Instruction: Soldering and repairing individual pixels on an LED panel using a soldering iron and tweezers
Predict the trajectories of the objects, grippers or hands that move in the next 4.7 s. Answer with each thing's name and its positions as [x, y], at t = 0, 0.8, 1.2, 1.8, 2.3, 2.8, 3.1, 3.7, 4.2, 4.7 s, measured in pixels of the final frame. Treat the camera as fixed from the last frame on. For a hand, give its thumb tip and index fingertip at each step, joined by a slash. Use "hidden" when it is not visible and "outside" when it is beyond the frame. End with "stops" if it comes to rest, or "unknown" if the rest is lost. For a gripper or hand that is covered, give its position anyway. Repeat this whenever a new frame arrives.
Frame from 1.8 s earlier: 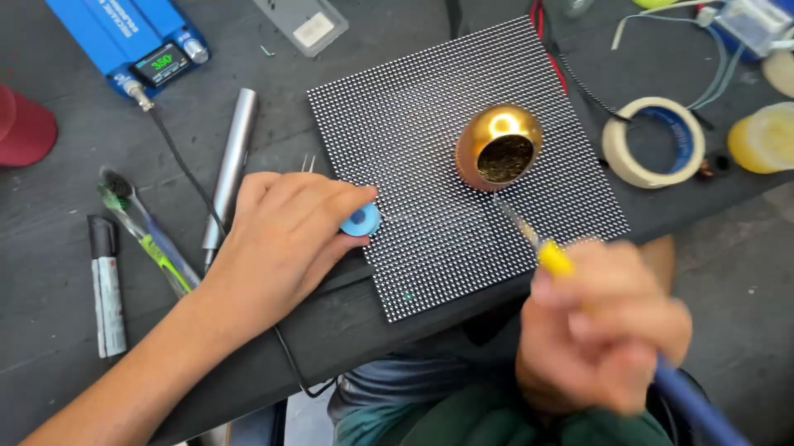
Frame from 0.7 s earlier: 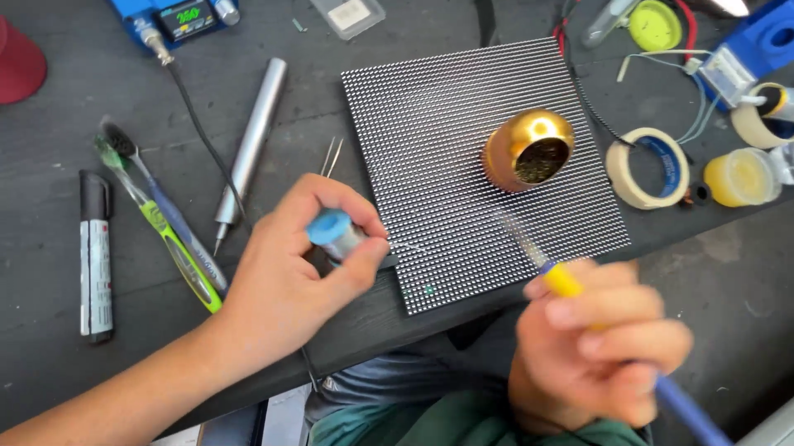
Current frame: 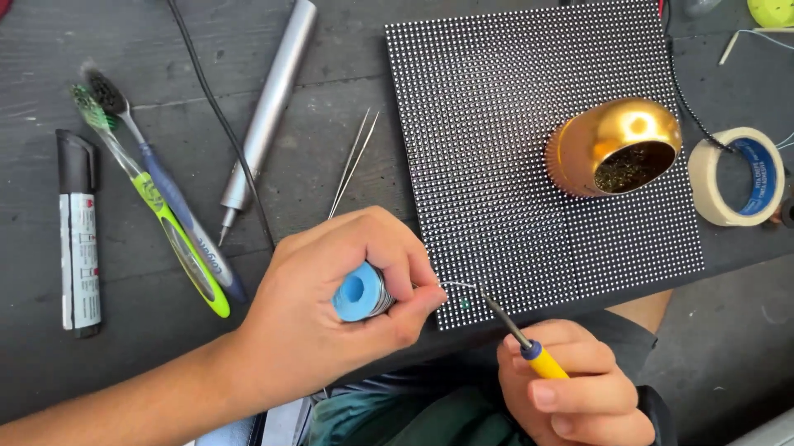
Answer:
blue and yellow soldering iron: [550, 368] [544, 366] [541, 366] [537, 367] [536, 366] [536, 365] [535, 366] [523, 369] [528, 392] [512, 396]
light blue solder wire spool: [361, 292] [348, 299] [343, 300] [338, 299] [335, 298] [336, 298] [336, 298] [336, 226] [346, 210] [356, 209]
left hand: [440, 290]/[398, 302] [427, 298]/[378, 311] [419, 303]/[373, 313] [415, 300]/[369, 310] [414, 296]/[363, 308] [414, 297]/[363, 307] [411, 297]/[367, 310] [345, 242]/[345, 207] [398, 248]/[370, 226] [347, 300]/[373, 269]
right hand: [588, 437]/[570, 423] [565, 416]/[563, 417] [569, 430]/[558, 418] [555, 428]/[554, 416] [560, 427]/[554, 414] [561, 434]/[554, 416] [561, 431]/[554, 414] outside/[535, 434] [540, 433]/[547, 444] [507, 394]/[512, 419]

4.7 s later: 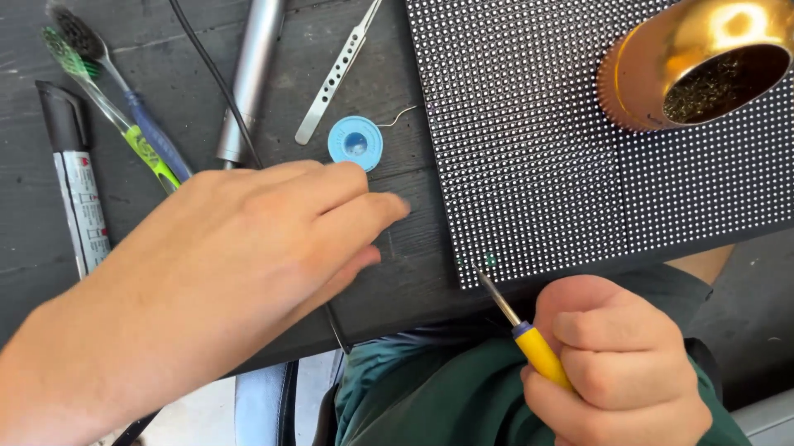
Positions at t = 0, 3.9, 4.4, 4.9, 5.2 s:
blue and yellow soldering iron: [543, 357] [513, 355] [515, 354] [520, 354] [527, 357]
left hand: [351, 250]/[378, 215] [447, 248]/[447, 250] [448, 250]/[448, 252] [451, 246]/[444, 249] [452, 249]/[442, 248]
right hand: [537, 355]/[542, 381] [613, 317]/[627, 430] [530, 371]/[522, 369] [607, 317]/[619, 400] [622, 323]/[621, 392]

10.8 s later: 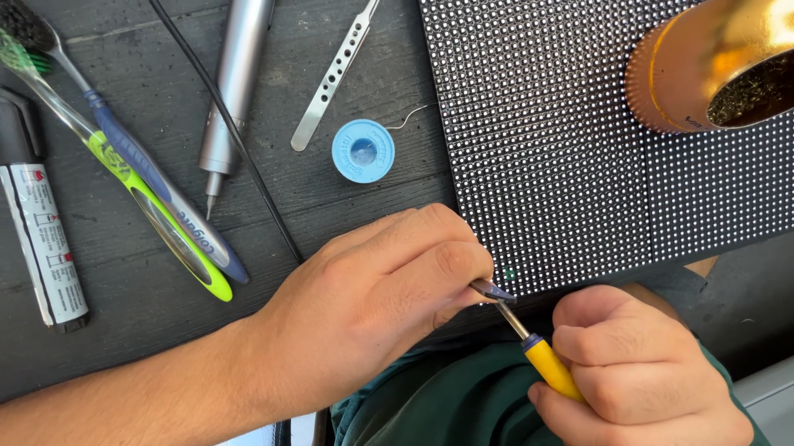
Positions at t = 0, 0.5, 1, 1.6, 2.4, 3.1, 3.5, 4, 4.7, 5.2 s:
right hand: [541, 318]/[572, 369] [573, 325]/[591, 353] [563, 323]/[583, 364] [546, 323]/[575, 363] [527, 346]/[556, 386] [529, 351]/[554, 383] [530, 347]/[557, 384] [533, 328]/[568, 375] [529, 337]/[563, 387] [530, 359]/[559, 393]

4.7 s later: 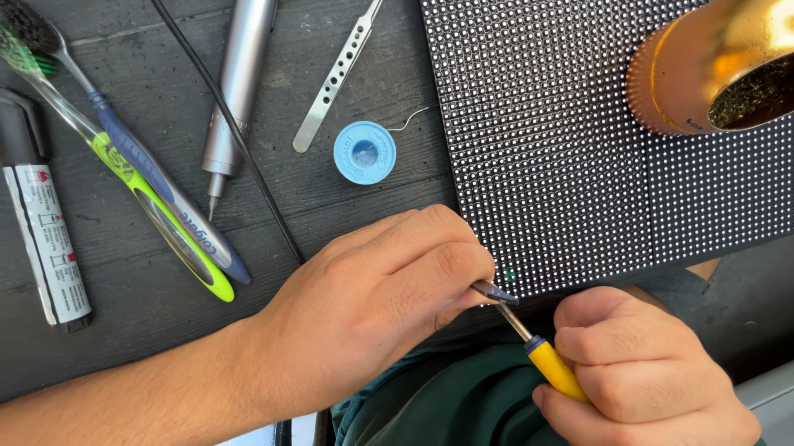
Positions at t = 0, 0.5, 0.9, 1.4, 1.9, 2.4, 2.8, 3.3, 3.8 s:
blue and yellow soldering iron: [556, 370] [557, 371] [570, 372] [572, 371] [571, 372] stops
black tweezers: [491, 291] [491, 291] [491, 290] [491, 292] [491, 294] [466, 258] [470, 268] [474, 273] [476, 276]
left hand: [485, 292]/[480, 290] [485, 294]/[479, 293] [485, 292]/[482, 292] [487, 289]/[480, 290] [485, 291]/[478, 294] [486, 289]/[470, 270] [487, 290]/[477, 272] [489, 287]/[476, 280] [491, 290]/[476, 286]
right hand: [528, 338]/[562, 388] [529, 360]/[558, 395] [545, 356]/[573, 401] [556, 366]/[564, 402] [559, 375]/[563, 401] [552, 386]/[562, 404] [550, 379]/[565, 401] [563, 390]/[559, 403] [558, 385]/[561, 404]

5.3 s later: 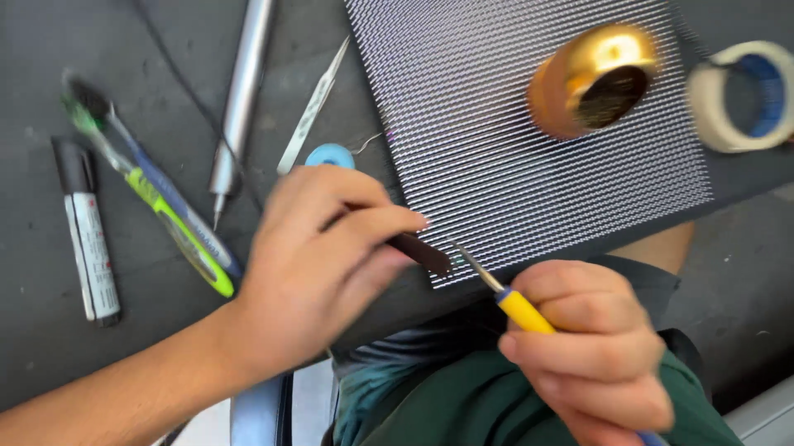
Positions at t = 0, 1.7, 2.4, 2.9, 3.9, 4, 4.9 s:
blue and yellow soldering iron: [528, 316] outside outside outside outside outside outside
black tweezers: [403, 243] hidden hidden hidden [446, 295] [446, 295] hidden
right hand: [593, 418]/[564, 378] outside outside outside outside outside outside

